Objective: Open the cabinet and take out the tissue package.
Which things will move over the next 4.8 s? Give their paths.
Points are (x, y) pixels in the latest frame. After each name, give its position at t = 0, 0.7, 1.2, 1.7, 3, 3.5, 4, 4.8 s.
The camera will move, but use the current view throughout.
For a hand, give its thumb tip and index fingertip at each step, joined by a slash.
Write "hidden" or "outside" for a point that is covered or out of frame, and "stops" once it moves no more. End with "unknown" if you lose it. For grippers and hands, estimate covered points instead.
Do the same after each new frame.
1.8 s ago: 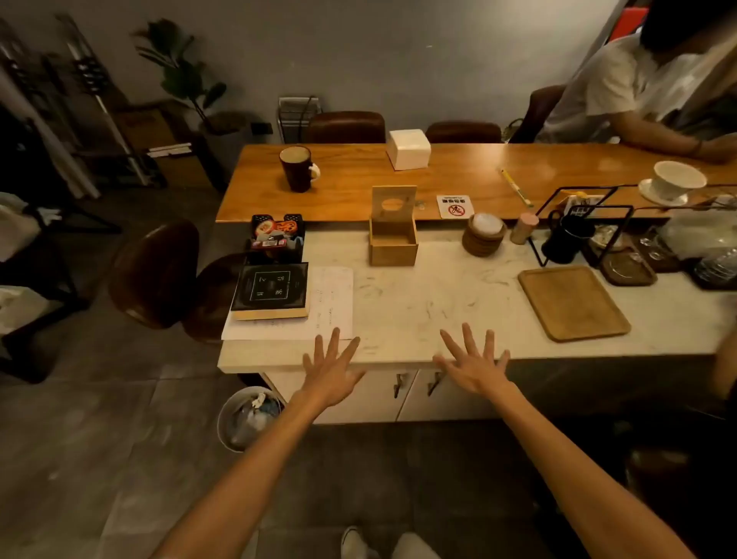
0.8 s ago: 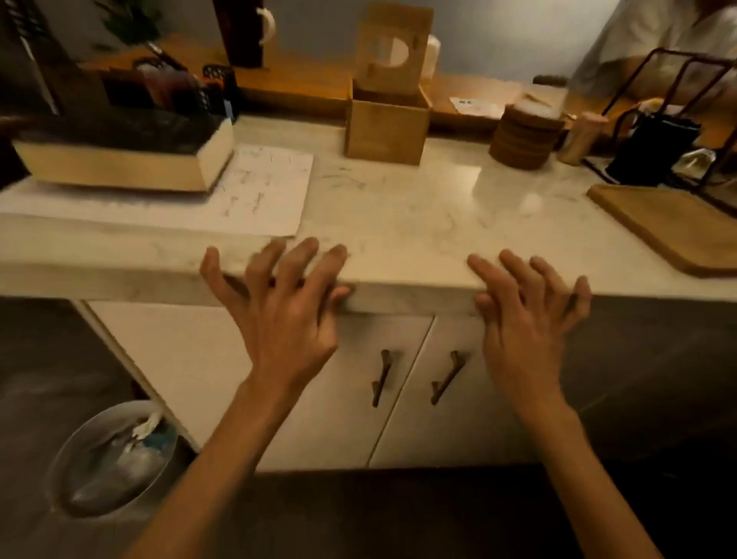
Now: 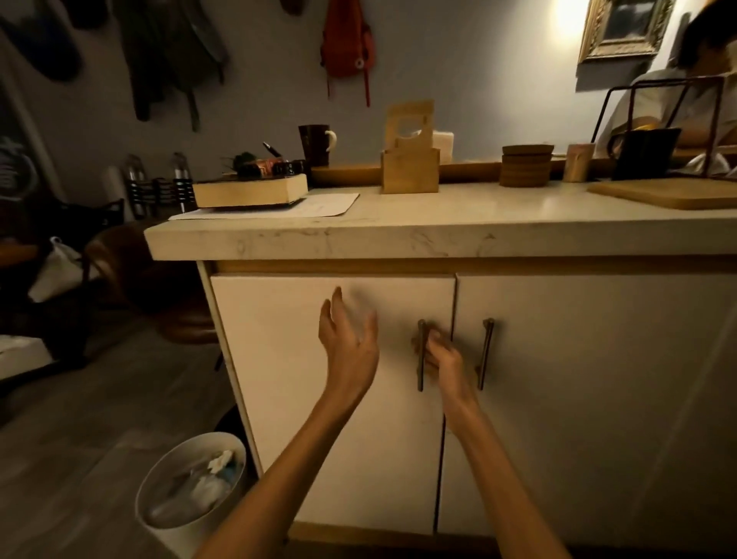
white cabinet door: (340, 398) (261, 488) (159, 537) hidden (242, 502) (341, 434) (341, 408) (331, 368)
clear plastic bag: hidden hidden hidden (349, 366) (400, 460) (589, 498) (557, 472) (485, 315)
stack of white tissues: hidden hidden hidden (310, 365) (376, 393) (531, 417) (495, 402) (416, 287)
left hand: (372, 309)/(337, 286) (261, 394)/(229, 330) (199, 328)/(188, 327) unknown
right hand: (425, 339)/(413, 331) (300, 525)/(250, 494) (288, 392)/(290, 386) (313, 425)/(309, 366) (419, 414)/(399, 409) (597, 450)/(567, 375) (546, 414)/(523, 360) (487, 257)/(455, 236)

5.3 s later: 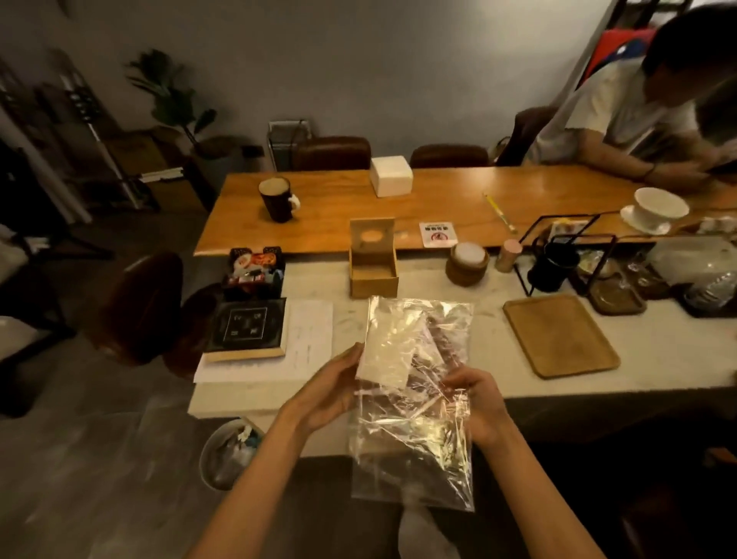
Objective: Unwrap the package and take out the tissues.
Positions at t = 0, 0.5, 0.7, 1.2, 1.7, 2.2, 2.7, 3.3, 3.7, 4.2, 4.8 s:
clear plastic bag: (415, 401) (396, 315) (400, 307) (389, 277) (393, 229) (388, 226) (382, 263) (379, 267) (382, 270) (380, 264) (396, 291)
stack of white tissues: (388, 349) (392, 271) (391, 278) (371, 295) (371, 257) (368, 256) (364, 289) (361, 290) (361, 289) (357, 286) (412, 321)
left hand: (364, 351)/(382, 352) (387, 275)/(380, 265) (393, 284)/(388, 274) (387, 252)/(391, 199) (351, 195)/(355, 196) (318, 190)/(328, 196) (337, 200)/(349, 212) (336, 229)/(342, 210) (334, 224)/(335, 209) (327, 233)/(335, 211) (422, 298)/(439, 274)
right hand: (442, 385)/(408, 361) (401, 274)/(390, 276) (396, 283)/(391, 280) (395, 241)/(384, 246) (436, 195)/(430, 204) (466, 185)/(455, 196) (349, 210)/(350, 211) (334, 219)/(335, 216) (351, 205)/(354, 202) (381, 188)/(388, 192) (399, 252)/(397, 230)

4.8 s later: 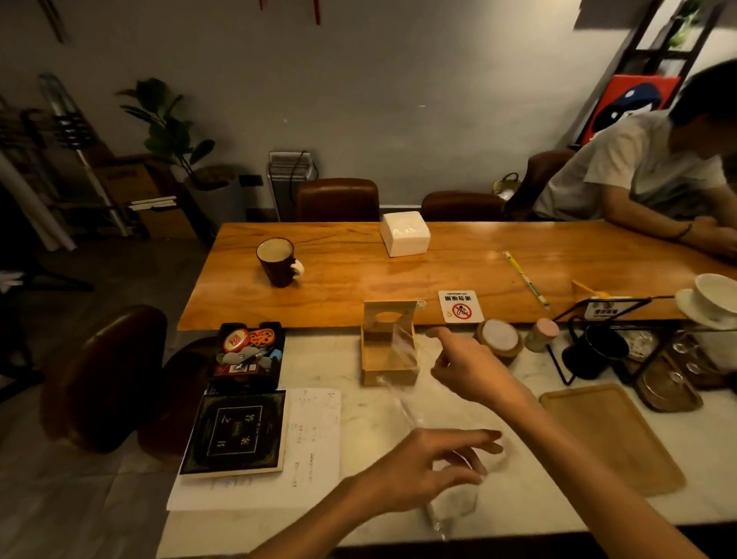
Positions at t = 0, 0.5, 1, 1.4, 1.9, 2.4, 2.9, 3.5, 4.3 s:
clear plastic bag: (432, 426) (431, 378) (408, 396) (387, 380) (386, 361) (358, 355) (334, 353) (410, 358) (378, 363)
stack of white tissues: (455, 475) (416, 418) (404, 435) (386, 428) (380, 406) (374, 402) (373, 395) (428, 389) (389, 405)
left hand: (473, 459)/(495, 424) (398, 354)/(407, 347) (359, 356)/(371, 337) (351, 346)/(358, 328) (321, 341)/(331, 337) (298, 340)/(309, 335) (269, 314)/(240, 283) (382, 319)/(378, 312) (387, 301)/(376, 305)
right hand: (432, 367)/(428, 333) (467, 304)/(457, 287) (356, 342)/(356, 334) (385, 325)/(389, 272) (455, 292)/(445, 278) (403, 321)/(404, 273) (401, 296)/(398, 274) (445, 292)/(452, 269) (416, 403)/(391, 374)

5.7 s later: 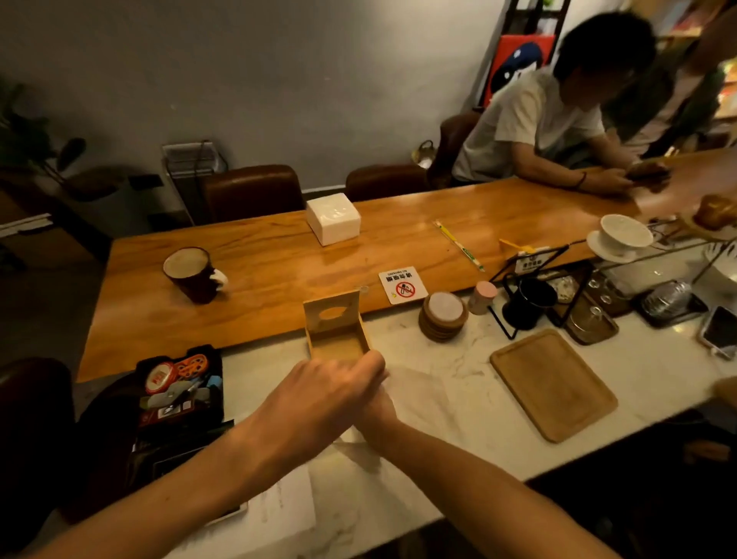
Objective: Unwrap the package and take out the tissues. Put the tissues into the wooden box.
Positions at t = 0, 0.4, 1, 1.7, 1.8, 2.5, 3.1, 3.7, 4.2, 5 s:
clear plastic bag: hidden (358, 404) (356, 388) (328, 387) (298, 384) (219, 414) (249, 419) (232, 421) stops
stack of white tissues: hidden (336, 416) (352, 345) (395, 300) (382, 282) (402, 357) (421, 391) stops
wooden tissue box with hinged lid: (337, 337) (337, 337) (337, 337) (337, 337) (337, 337) (337, 337) (337, 337) (337, 337) (366, 418) (371, 442)

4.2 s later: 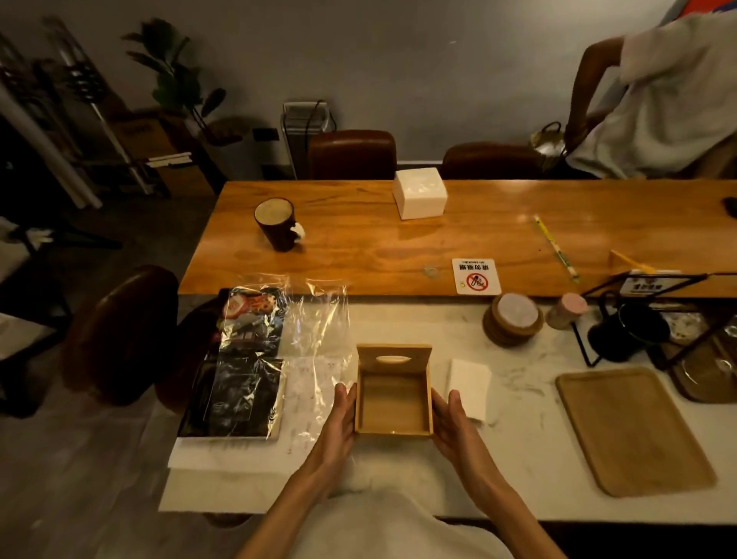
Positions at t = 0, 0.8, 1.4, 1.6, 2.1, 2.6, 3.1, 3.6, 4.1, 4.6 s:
stack of white tissues: (470, 388) (469, 392) (508, 444) (533, 465) (541, 469) (528, 452) (444, 418) (373, 426) (379, 432) (382, 434)
wooden tissue box with hinged lid: (394, 398) (398, 421) stops
left hand: (342, 387)/(359, 386) (476, 436)/(481, 432) (504, 465)/(464, 411) (505, 472)/(503, 433) (498, 485)/(497, 424) (379, 415)/(374, 386) (392, 362)/(400, 358) (389, 366)/(402, 364) stops
right hand: (452, 395)/(429, 389) (469, 366)/(470, 347) (518, 454)/(519, 429) (533, 480)/(536, 441) (525, 479)/(565, 424) (521, 447)/(517, 427) (445, 425)/(448, 382) (388, 417)/(372, 386) (383, 432)/(383, 417) (380, 430)/(382, 417)

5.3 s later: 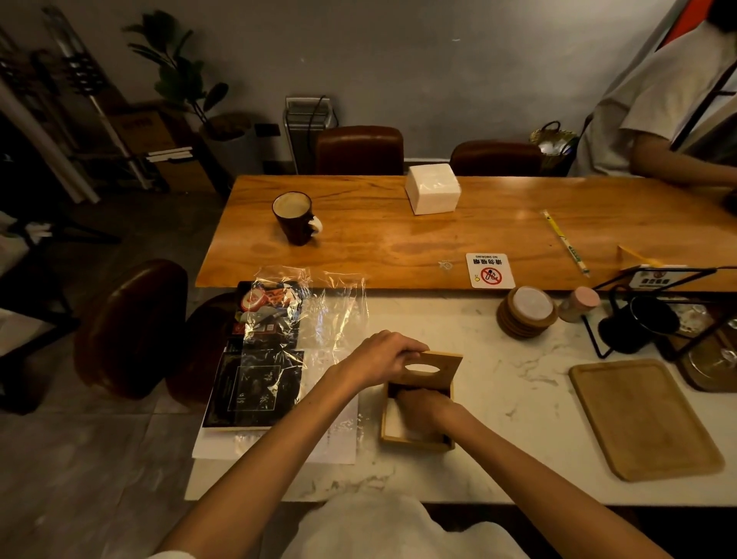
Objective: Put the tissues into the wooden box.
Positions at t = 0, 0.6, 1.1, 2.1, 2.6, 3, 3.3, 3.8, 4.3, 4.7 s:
stack of white tissues: (405, 422) (421, 416) (421, 416) (421, 416) (421, 416) (421, 416) (421, 416) (425, 403) (428, 345) (422, 300)
wooden tissue box with hinged lid: (419, 407) (417, 405) (419, 404) (422, 407) (422, 407) (422, 409) (420, 412) (422, 405) (425, 351) (420, 310)
left hand: (414, 355)/(426, 347) (381, 382)/(381, 362) (403, 425)/(396, 408) (398, 395)/(386, 372) (387, 361)/(382, 347) (397, 410)/(388, 367) (395, 421)/(382, 384) (408, 398)/(397, 379) (410, 366)/(396, 333) (403, 329)/(388, 292)
right hand: (408, 411)/(398, 397) (443, 429)/(443, 409) (426, 429)/(435, 417) (461, 412)/(463, 398) (480, 383)/(468, 369) (449, 406)/(458, 370) (443, 419)/(463, 385) (452, 404)/(448, 386) (438, 360)/(442, 336) (434, 326)/(445, 297)

